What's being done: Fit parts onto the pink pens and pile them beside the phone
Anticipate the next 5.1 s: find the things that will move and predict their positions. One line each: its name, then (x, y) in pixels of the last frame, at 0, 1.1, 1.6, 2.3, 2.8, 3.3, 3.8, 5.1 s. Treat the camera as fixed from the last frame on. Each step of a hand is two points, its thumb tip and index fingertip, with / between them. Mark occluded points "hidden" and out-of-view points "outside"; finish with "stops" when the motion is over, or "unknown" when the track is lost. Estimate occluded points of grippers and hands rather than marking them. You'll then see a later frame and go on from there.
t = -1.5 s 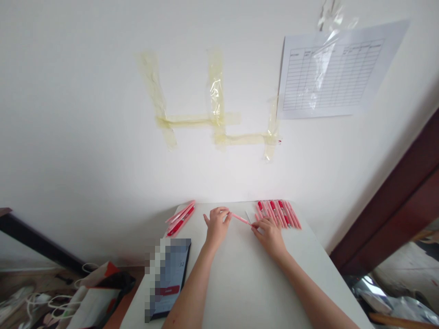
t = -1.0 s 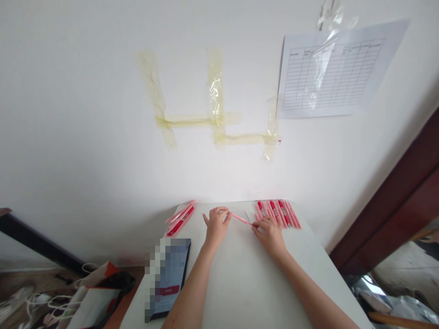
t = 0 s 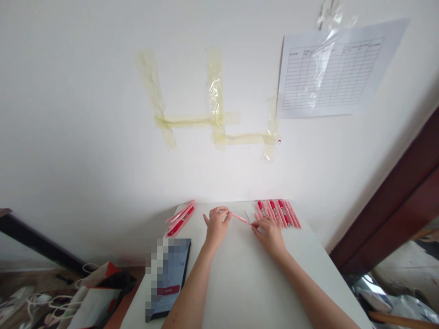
pink pen barrel: (235, 216) (235, 216) (236, 216) (236, 217) (236, 218) (235, 219) (232, 221) (230, 224)
left hand: (230, 214)/(232, 215) (230, 214)/(232, 215) (230, 214)/(232, 214) (231, 215)/(232, 216) (229, 215)/(231, 215) (230, 217)/(231, 218) (227, 218)/(226, 224) (220, 222)/(227, 222)

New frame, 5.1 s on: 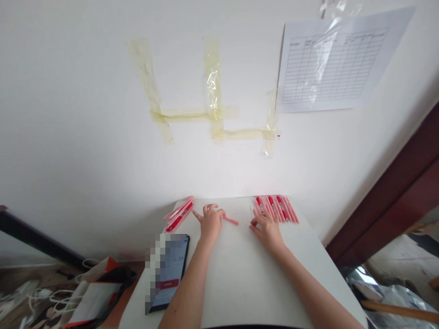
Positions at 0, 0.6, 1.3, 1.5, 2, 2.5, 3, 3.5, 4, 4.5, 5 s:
pink pen barrel: (228, 219) (230, 218) (231, 217) (233, 219) (235, 220) (236, 221) stops
left hand: (219, 218)/(225, 217) (225, 216)/(226, 214) (229, 217)/(231, 212) (235, 220)/(236, 216) (239, 222)/(239, 218) (239, 224)/(240, 221) (244, 225)/(242, 221) (245, 224)/(244, 222) (240, 220)/(243, 222) stops
right hand: (253, 225)/(252, 225) (251, 226)/(249, 227) (260, 219)/(257, 217) (267, 217)/(264, 214) (260, 220)/(258, 219) (257, 222)/(255, 220) (249, 225)/(250, 224) (257, 219)/(257, 219) stops

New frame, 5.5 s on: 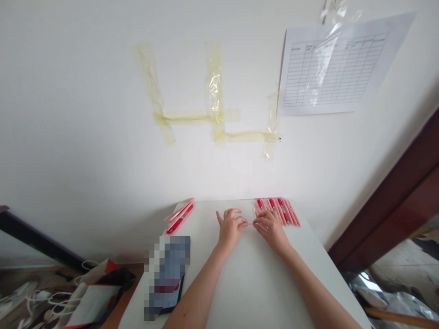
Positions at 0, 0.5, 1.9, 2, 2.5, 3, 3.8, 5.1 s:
pink pen barrel: (241, 224) (242, 225) (241, 223) (241, 224) (240, 221) (236, 217) (240, 231) (234, 222)
left hand: (246, 224)/(247, 226) (247, 225)/(247, 226) (242, 226)/(243, 224) (243, 226)/(245, 224) (242, 220)/(245, 219) (237, 218)/(239, 216) (238, 226)/(239, 224) (230, 222)/(233, 220)
right hand: (255, 224)/(253, 223) (254, 225)/(252, 223) (255, 223)/(254, 222) (256, 223)/(253, 220) (258, 221)/(253, 213) (260, 220)/(255, 214) (248, 234)/(247, 228) (255, 225)/(256, 225)

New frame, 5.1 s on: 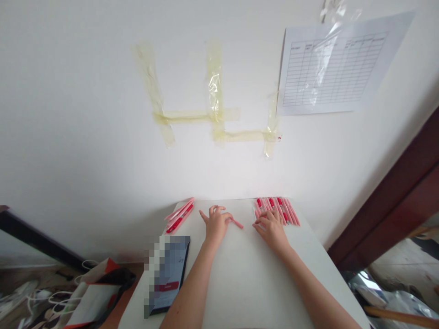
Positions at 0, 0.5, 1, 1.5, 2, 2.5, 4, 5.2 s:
white pen refill: (254, 216) (249, 219) (247, 219) (246, 220) (244, 218) (238, 216) (243, 218) (245, 220)
left hand: (229, 222)/(233, 220) (228, 219)/(231, 213) (237, 223)/(240, 213) (236, 220)/(238, 220) stops

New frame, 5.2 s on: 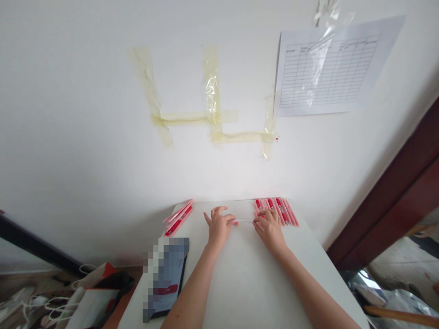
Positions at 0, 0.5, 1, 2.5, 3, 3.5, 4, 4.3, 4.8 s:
pink pen tip section: hidden hidden hidden (256, 216) (252, 219) (249, 222) (252, 221) (255, 219) (256, 216)
left hand: (234, 221)/(236, 222) (234, 222)/(236, 222) (232, 221)/(235, 221) (230, 219)/(232, 218) (233, 221)/(236, 222) (238, 223)/(240, 223) (234, 222)/(235, 209) (227, 223)/(231, 220) (229, 217)/(231, 214)
right hand: (256, 222)/(255, 221) (259, 219)/(257, 217) (261, 220)/(261, 221) (264, 216)/(262, 215) (260, 218)/(258, 217) (253, 224)/(251, 221) (255, 222)/(253, 221) (259, 219)/(257, 218) (260, 218)/(259, 215)

